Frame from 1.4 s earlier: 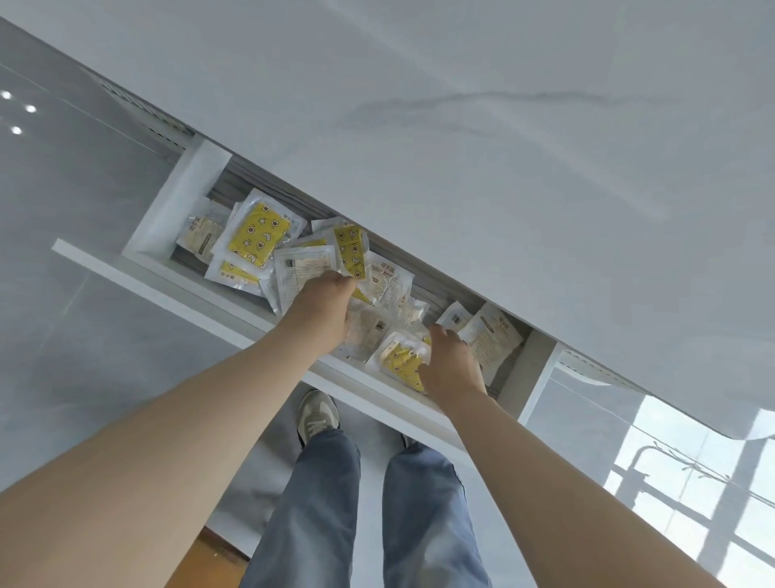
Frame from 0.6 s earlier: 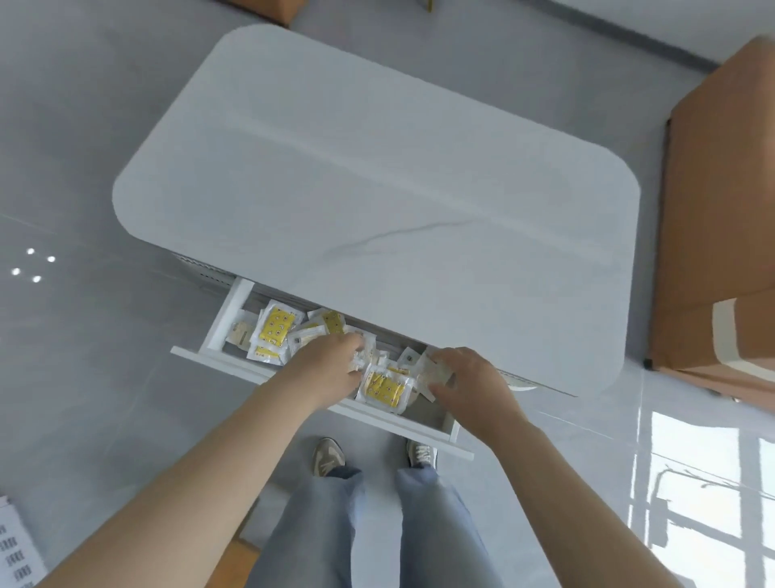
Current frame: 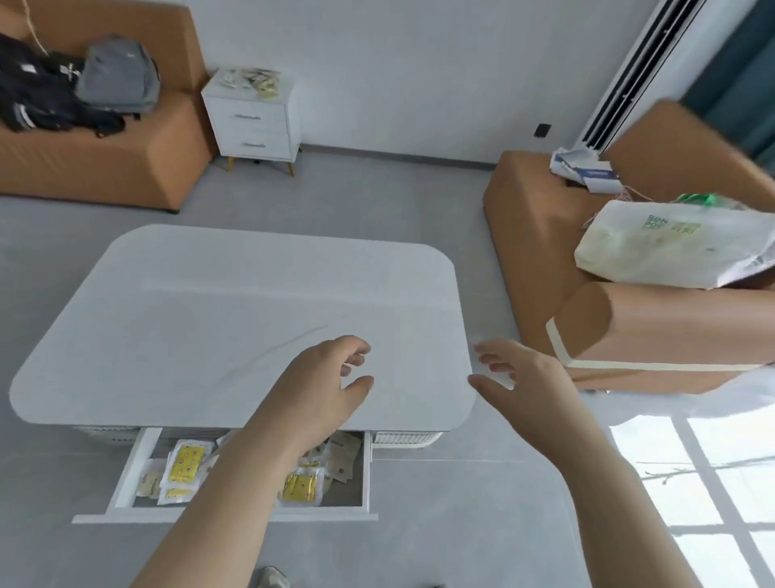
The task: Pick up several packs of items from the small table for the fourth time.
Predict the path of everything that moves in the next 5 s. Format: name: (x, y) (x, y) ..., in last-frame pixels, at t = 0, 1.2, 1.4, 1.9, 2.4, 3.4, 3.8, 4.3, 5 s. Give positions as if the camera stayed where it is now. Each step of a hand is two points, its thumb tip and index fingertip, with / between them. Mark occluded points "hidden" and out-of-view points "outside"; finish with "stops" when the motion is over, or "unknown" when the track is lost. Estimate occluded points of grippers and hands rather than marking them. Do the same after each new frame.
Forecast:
left hand: (371, 373)/(374, 344) (649, 161)/(654, 146) (644, 143)/(647, 129) (624, 99)/(624, 89) (546, 49)/(545, 40) (442, 7)/(438, 0) outside outside outside
right hand: (472, 379)/(472, 348) (720, 166)/(715, 151) (700, 145)/(697, 133) (667, 88)/(661, 79) (577, 45)/(572, 39) (457, 2)/outside outside outside outside

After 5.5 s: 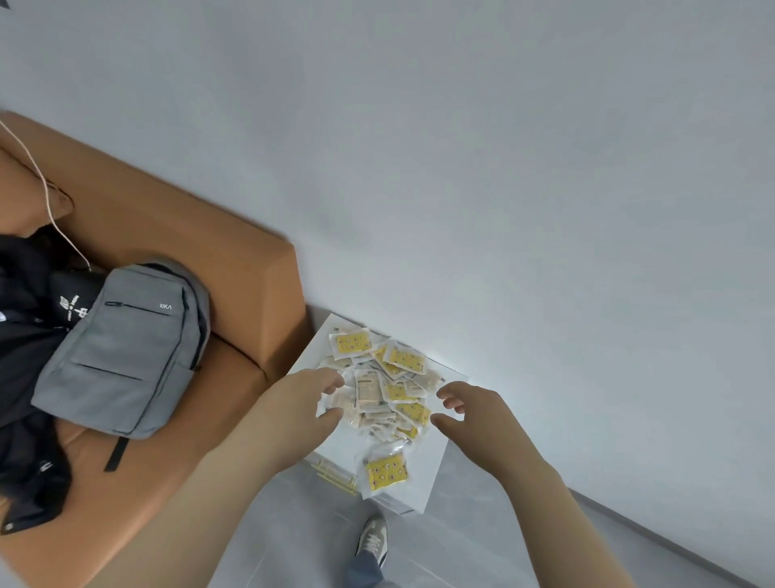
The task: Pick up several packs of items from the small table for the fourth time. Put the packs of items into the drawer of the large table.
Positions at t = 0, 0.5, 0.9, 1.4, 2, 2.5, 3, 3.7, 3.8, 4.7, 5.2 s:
stack of yellow patterned packets: (368, 389) (368, 389) (368, 389) (368, 389) (364, 387) (364, 385) (356, 367) (354, 332) (353, 319) (526, 351) outside
bunch of beige-backed yellow packets: (412, 413) (412, 413) (412, 413) (412, 413) (408, 407) (401, 408) (387, 385) (407, 339) (416, 327) (622, 435) hidden
left hand: (340, 401)/(349, 376) (351, 374)/(354, 357) (352, 403)/(357, 376) (355, 428)/(368, 381) (354, 403)/(361, 377) (347, 402)/(355, 376) (349, 370)/(347, 371) (349, 339)/(339, 344) (350, 328)/(338, 336) (515, 354)/(501, 361) outside
right hand: (436, 413)/(437, 394) (421, 393)/(427, 375) (400, 424)/(411, 404) (386, 431)/(404, 400) (389, 431)/(401, 402) (396, 414)/(396, 405) (397, 401)/(394, 400) (429, 363)/(431, 372) (437, 352)/(437, 364) (643, 505)/(618, 540) unknown

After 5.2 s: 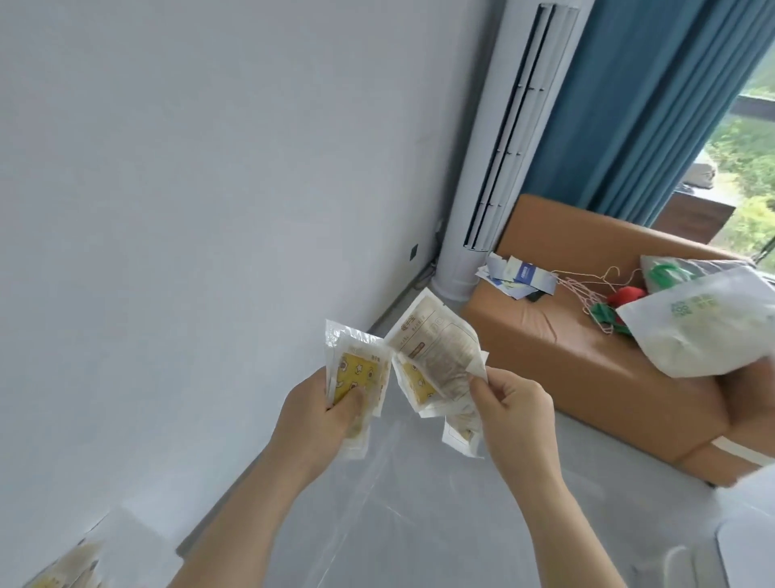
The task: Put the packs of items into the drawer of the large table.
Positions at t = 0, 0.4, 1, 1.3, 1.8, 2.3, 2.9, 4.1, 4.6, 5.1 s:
stack of yellow patterned packets: (357, 382) (526, 361) (620, 308) (679, 305) (762, 305) outside outside outside outside outside
bunch of beige-backed yellow packets: (437, 361) (609, 365) (693, 323) (749, 320) outside outside outside outside outside outside
left hand: (355, 386)/(360, 397) (532, 365)/(535, 376) (621, 311)/(626, 312) (685, 306)/(680, 312) (760, 308)/(766, 303) outside outside outside outside outside
right hand: (477, 381)/(495, 410) (647, 392)/(668, 422) (721, 344)/(726, 366) (772, 347)/outside outside outside outside outside outside outside

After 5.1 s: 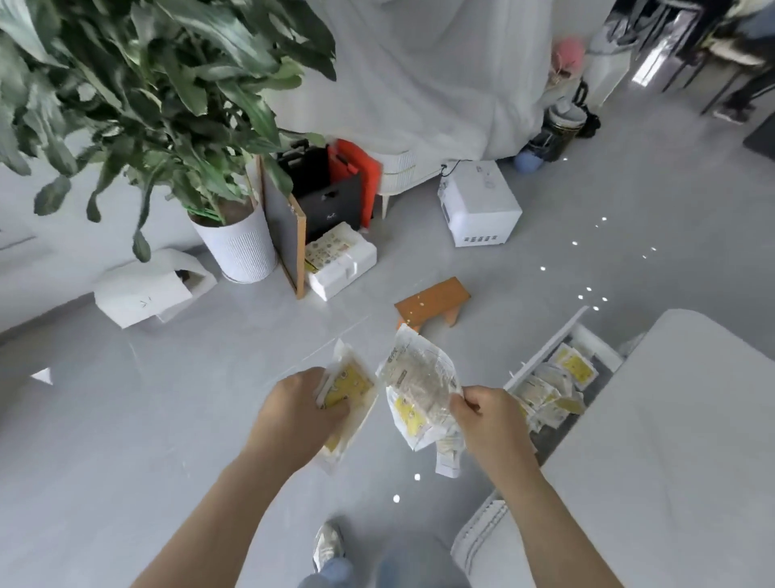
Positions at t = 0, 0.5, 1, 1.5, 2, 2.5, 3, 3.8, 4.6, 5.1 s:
stack of yellow patterned packets: (346, 396) (440, 291) (498, 240) (547, 222) (615, 257) (632, 303) (604, 344) (570, 370) (619, 348) hidden
bunch of beige-backed yellow packets: (420, 389) (485, 321) (535, 287) (576, 283) (634, 333) (613, 367) (558, 384) (535, 399) stops
left hand: (338, 401)/(319, 405) (440, 289)/(429, 285) (500, 236)/(501, 229) (549, 217)/(550, 215) (621, 253)/(615, 245) (626, 298)/(635, 286) (605, 336)/(607, 334) (570, 362)/(573, 364) (598, 345)/(605, 355) (669, 315)/(682, 333)
right hand: (456, 395)/(478, 423) (519, 320)/(536, 334) (565, 285)/(577, 290) (596, 282)/(602, 280) (652, 335)/(657, 330) (632, 371)/(630, 363) (573, 390)/(568, 383) (550, 403)/(548, 408) (583, 376)/(588, 388) (658, 339)/(675, 363)

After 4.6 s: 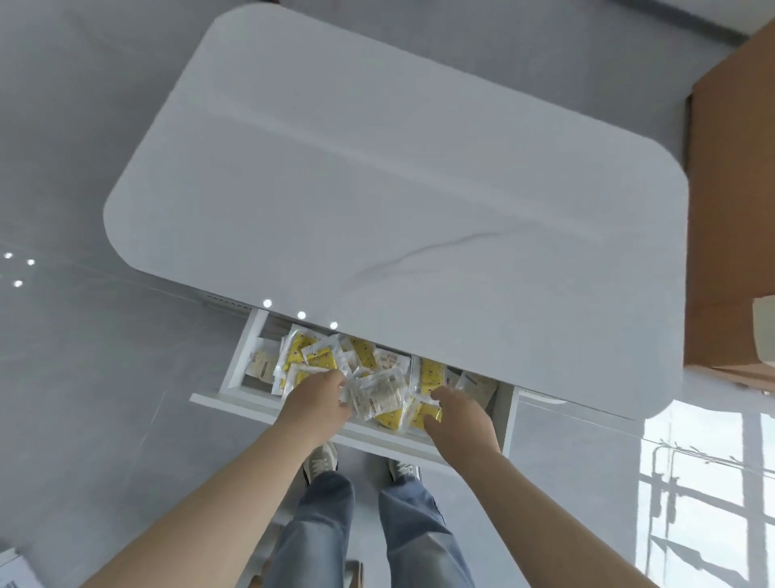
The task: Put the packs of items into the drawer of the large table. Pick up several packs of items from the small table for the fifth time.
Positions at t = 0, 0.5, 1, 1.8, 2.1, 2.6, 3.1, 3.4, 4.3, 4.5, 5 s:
left hand: (348, 399)/(345, 374) (481, 456)/(486, 394) unknown
right hand: (432, 411)/(431, 387) (658, 511)/(655, 431) unknown

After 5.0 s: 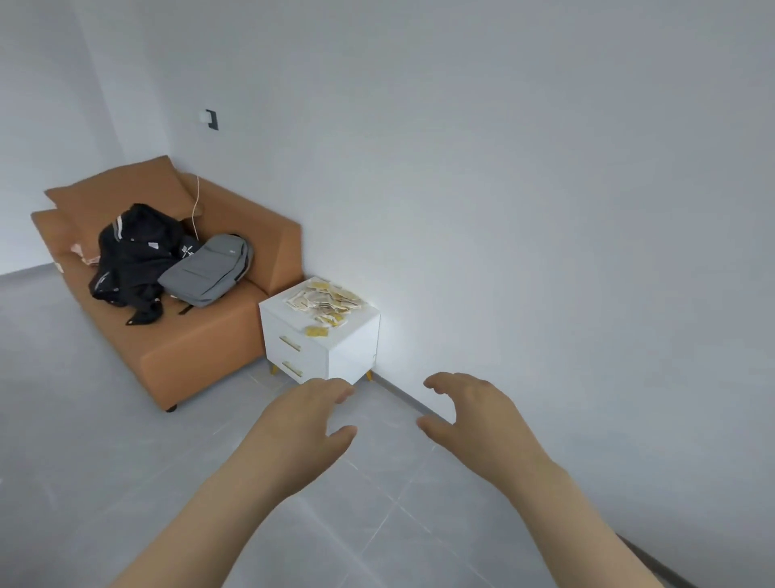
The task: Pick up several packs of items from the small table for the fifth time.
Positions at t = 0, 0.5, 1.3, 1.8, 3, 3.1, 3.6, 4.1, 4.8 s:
yellow patterned packet in clear wrapper: (316, 331) (316, 331) (316, 331) (316, 331) (316, 331) (316, 331) (317, 332) (317, 331) (303, 298)
small bunch of yellow patterned packets: hidden (336, 317) (336, 317) (336, 317) (336, 317) (336, 317) (335, 318) (333, 319) (334, 298)
left hand: (357, 417)/(359, 378) (289, 306)/(291, 286) (273, 248)/(276, 242) (292, 242)/(294, 240) (313, 313)/(308, 311) (316, 319)/(311, 314) (315, 327)/(309, 321) (312, 323)/(308, 322) (300, 292)/(301, 293)
right hand: (420, 410)/(423, 375) (340, 303)/(344, 285) (316, 256)/(327, 253) (329, 249)/(337, 249) (332, 308)/(344, 310) (331, 311)/(343, 313) (328, 318)/(342, 318) (328, 320)/(337, 320) (332, 301)/(337, 300)

